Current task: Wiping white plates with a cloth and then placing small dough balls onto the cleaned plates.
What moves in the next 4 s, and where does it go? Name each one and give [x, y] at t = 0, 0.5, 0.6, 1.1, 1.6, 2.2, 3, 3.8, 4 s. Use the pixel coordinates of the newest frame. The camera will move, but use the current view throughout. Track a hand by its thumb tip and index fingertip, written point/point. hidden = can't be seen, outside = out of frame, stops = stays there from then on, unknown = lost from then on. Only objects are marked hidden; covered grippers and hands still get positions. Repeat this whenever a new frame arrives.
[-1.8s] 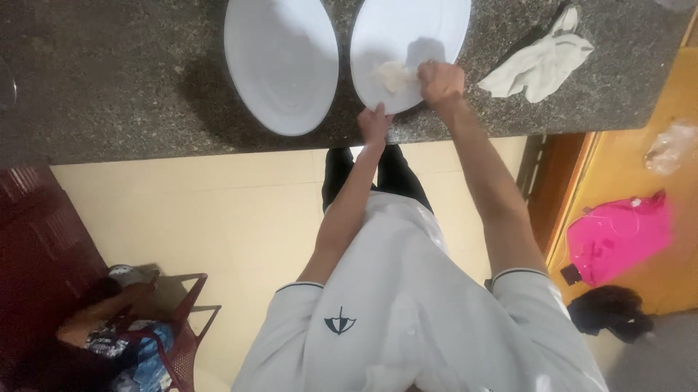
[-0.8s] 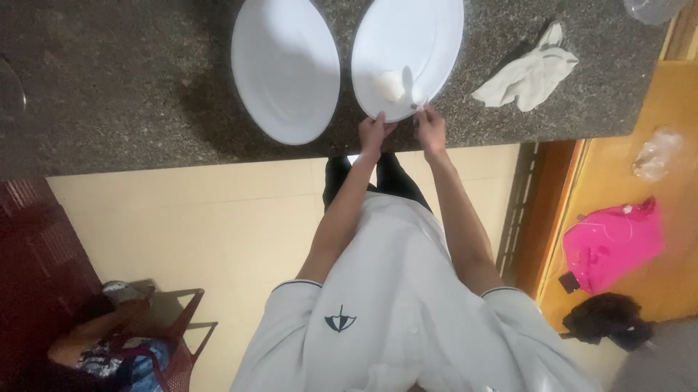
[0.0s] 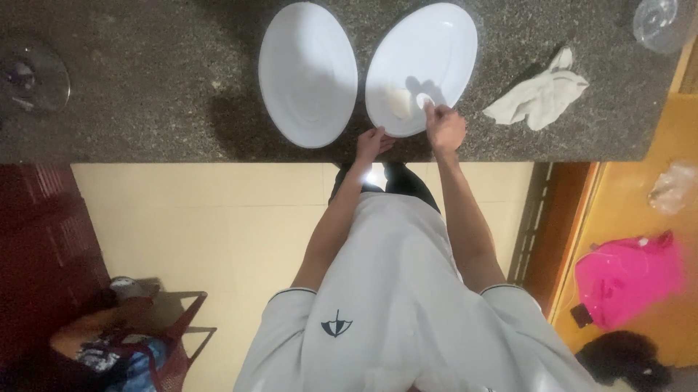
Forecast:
left hand: [384, 127]/[386, 130] [382, 131]/[376, 129] [379, 130]/[374, 126] [407, 107]/[403, 92] [402, 112]/[399, 107] [402, 113]/[417, 87] [402, 101]/[397, 104] [416, 112]/[428, 85] [413, 115]/[428, 87]
right hand: [428, 104]/[432, 117] [410, 103]/[436, 109] [408, 104]/[436, 109] [415, 90]/[428, 111] [420, 97]/[423, 91] [434, 98]/[430, 92] [443, 98]/[439, 92] [440, 96]/[438, 94] [435, 99]/[434, 95]

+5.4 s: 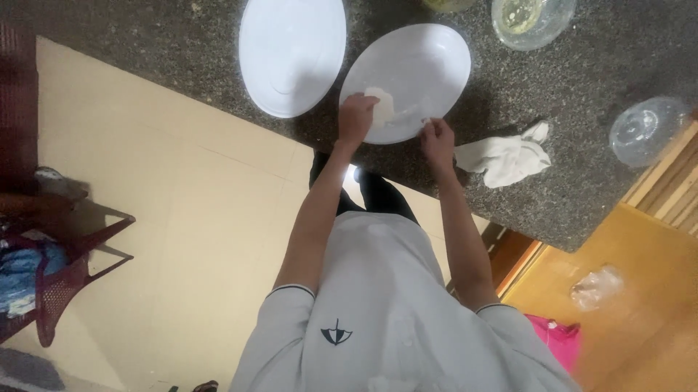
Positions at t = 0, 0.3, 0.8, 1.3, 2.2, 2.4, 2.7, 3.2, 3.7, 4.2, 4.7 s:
white oval plate: [406, 83] [406, 83] [406, 83] [399, 80] [308, 18] stops
white oval plate: [292, 49] [292, 49] [293, 41] [295, 37] [351, 35] [406, 72] [424, 110] [430, 101] stops
white plastic spoon: [410, 115] [426, 95] [323, 12] stops
pale lump of dough: [381, 106] [379, 107] [294, 52] stops
left hand: [374, 101]/[378, 98] [370, 91]/[370, 92] [274, 111]/[264, 119] [265, 91]/[256, 88] [308, 81]/[306, 80] [349, 97]/[348, 98] [363, 100]/[357, 98] [380, 109]/[375, 109] [379, 126]/[377, 129] stops
right hand: [428, 122]/[422, 120] [430, 104]/[428, 100] [430, 131]/[440, 136] [414, 122]/[423, 117] [401, 90]/[397, 91] [450, 121]/[435, 121] [452, 134]/[456, 139] [430, 143]/[430, 149] [426, 117]/[451, 96] [405, 125]/[424, 108] [386, 128]/[401, 104]

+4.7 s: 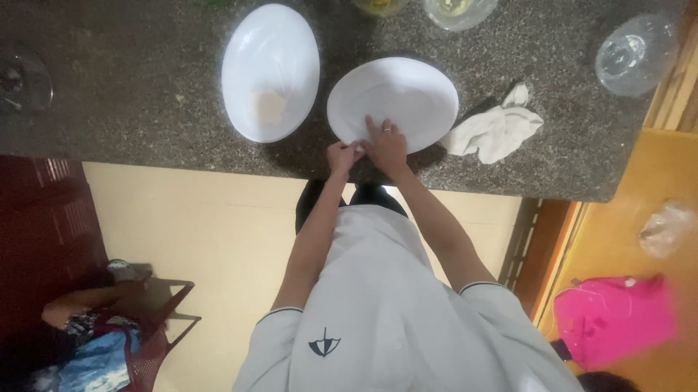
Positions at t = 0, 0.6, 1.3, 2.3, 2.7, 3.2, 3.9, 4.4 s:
white oval plate: [393, 106] [388, 101] [385, 107] [376, 101] [376, 109] stops
left hand: [357, 142]/[356, 146] [356, 145]/[359, 150] [352, 145]/[352, 149] [352, 149]/[352, 154] [342, 148]/[344, 150] [343, 149]/[346, 155] [351, 163]/[349, 166] [361, 188]/[354, 187]
right hand: [363, 143]/[369, 118] [360, 136]/[359, 116] [380, 135]/[386, 117] [349, 144]/[350, 125] [353, 147]/[345, 128] [393, 154]/[386, 132] [595, 79]/[589, 83] [636, 65]/[637, 72]

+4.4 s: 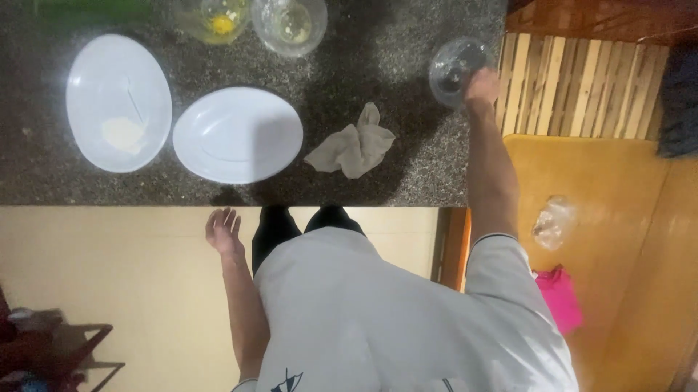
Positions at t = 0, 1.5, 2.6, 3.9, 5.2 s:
off-white cloth: [353, 147] [353, 147] [358, 129] [384, 117] [346, 141]
left hand: [220, 213]/[217, 212] [236, 150]/[238, 160] [360, 139]/[350, 113] [385, 123]/[378, 109] [336, 123]/[347, 126]
right hand: [473, 85]/[475, 91] [408, 110]/[422, 102] [356, 161]/[357, 138] [374, 117]/[375, 113] [358, 151]/[360, 132]

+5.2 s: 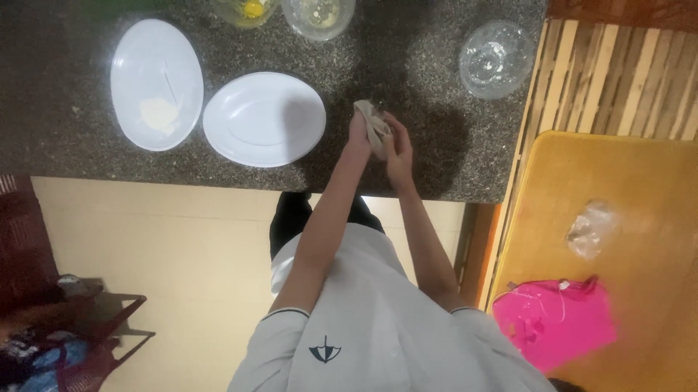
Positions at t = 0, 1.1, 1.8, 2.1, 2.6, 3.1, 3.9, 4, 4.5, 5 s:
off-white cloth: [373, 126] [388, 113] [368, 115] [391, 154] [492, 160] [435, 110] [362, 204] [388, 159] [360, 166] [384, 204]
clear plastic bowl: [496, 59] [496, 59] [496, 59] [496, 59] [458, 70] [354, 220] [361, 219] [364, 217] [360, 220] [370, 240]
left hand: [363, 106]/[375, 111] [363, 141]/[368, 143] [336, 157]/[342, 167] [444, 68]/[422, 61] [426, 84]/[418, 67] [335, 232]/[336, 218] [353, 226]/[346, 218] [347, 223]/[343, 214] [350, 229]/[344, 219] [363, 248]/[356, 240]
right hand: [384, 134]/[387, 115] [388, 135]/[407, 113] [356, 124]/[356, 113] [378, 151]/[382, 143] [484, 153]/[507, 157] [431, 118]/[431, 104] [360, 190]/[362, 191] [380, 156]/[386, 148] [343, 166]/[339, 169] [386, 196]/[392, 185]

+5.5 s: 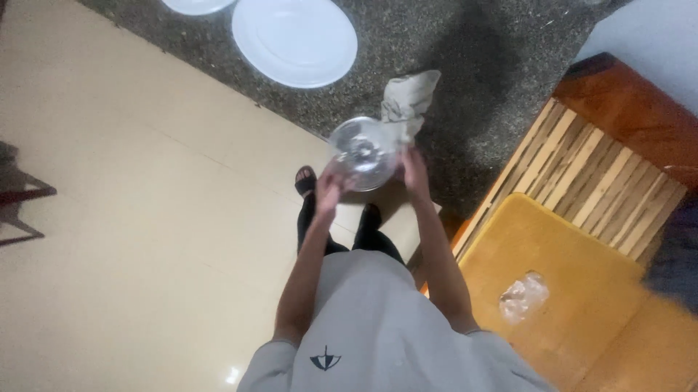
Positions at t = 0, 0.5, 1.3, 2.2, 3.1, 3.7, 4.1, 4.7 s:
white oval plate: [199, 5] [199, 5] [199, 5] [199, 5] outside outside outside outside
clear plastic bowl: [363, 154] [445, 122] [419, 28] [524, 13] [506, 19] stops
left hand: [342, 172]/[337, 156] [368, 132]/[364, 128] [246, 80]/[247, 83] [213, 66]/[217, 67] outside/[172, 3] outside outside outside
right hand: [403, 146]/[410, 142] [438, 145]/[433, 143] [409, 58]/[414, 66] [514, 52]/[507, 56] outside outside outside outside

